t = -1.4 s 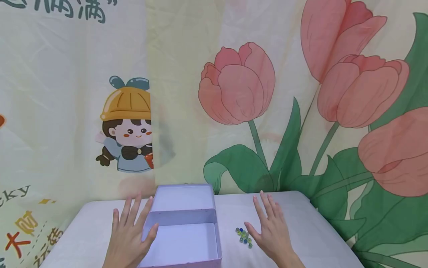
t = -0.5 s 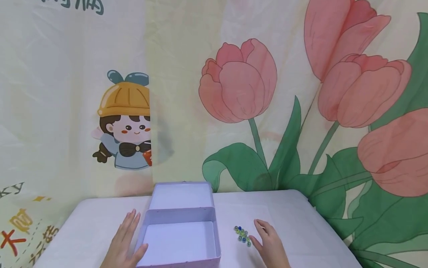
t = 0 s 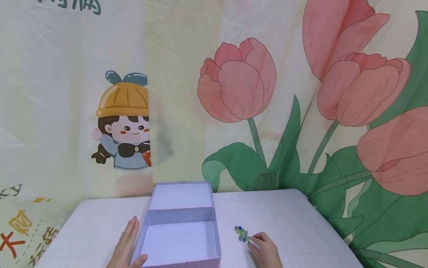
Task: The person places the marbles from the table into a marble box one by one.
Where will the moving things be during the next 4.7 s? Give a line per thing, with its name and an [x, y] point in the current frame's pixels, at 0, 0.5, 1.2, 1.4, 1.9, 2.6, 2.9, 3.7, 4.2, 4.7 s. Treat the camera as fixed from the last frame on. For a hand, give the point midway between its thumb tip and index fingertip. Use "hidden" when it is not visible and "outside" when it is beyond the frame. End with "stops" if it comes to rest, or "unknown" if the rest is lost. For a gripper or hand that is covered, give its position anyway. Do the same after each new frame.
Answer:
green glass marble: [249, 243] [249, 243] [248, 244] [248, 244] [248, 244] [248, 244] [248, 245] [248, 244] [246, 242] [232, 231]
left hand: [134, 234] [130, 239] [129, 244] [128, 243] [130, 243] [133, 246] stops
right hand: [237, 239] [237, 242] [235, 244] [236, 246] [237, 245] [237, 245] [237, 246] [237, 246] [234, 244] [221, 232]

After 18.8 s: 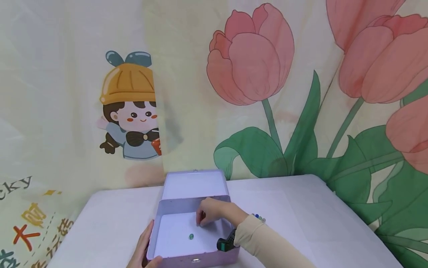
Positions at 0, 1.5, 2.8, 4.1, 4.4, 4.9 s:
yellow-green glass marble: [199, 226] [184, 214] stops
right hand: [190, 223] [204, 209] [250, 219] stops

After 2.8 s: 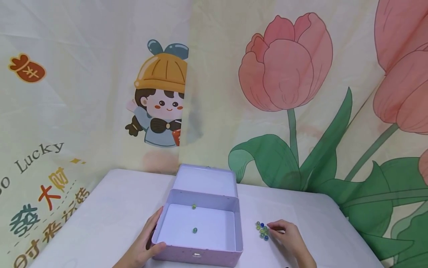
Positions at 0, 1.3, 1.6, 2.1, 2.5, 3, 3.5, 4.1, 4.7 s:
blue-grey glass marble: [266, 228] [267, 229] [268, 228] [269, 228] [269, 226] [267, 221] [260, 217] [250, 219] [234, 217]
right hand: [256, 226] [256, 226] [256, 225] [257, 225] [257, 221] [254, 217] [247, 213] [238, 216] [223, 215]

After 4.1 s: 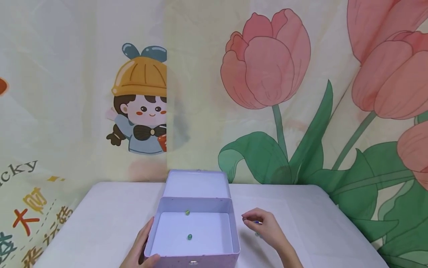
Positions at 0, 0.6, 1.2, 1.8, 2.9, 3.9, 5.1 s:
blue-grey glass marble: [243, 218] [225, 219] [211, 217] [204, 225] [200, 229] [191, 227] [191, 227]
right hand: [231, 216] [216, 217] [202, 215] [196, 220] [191, 224] [209, 208] [244, 225]

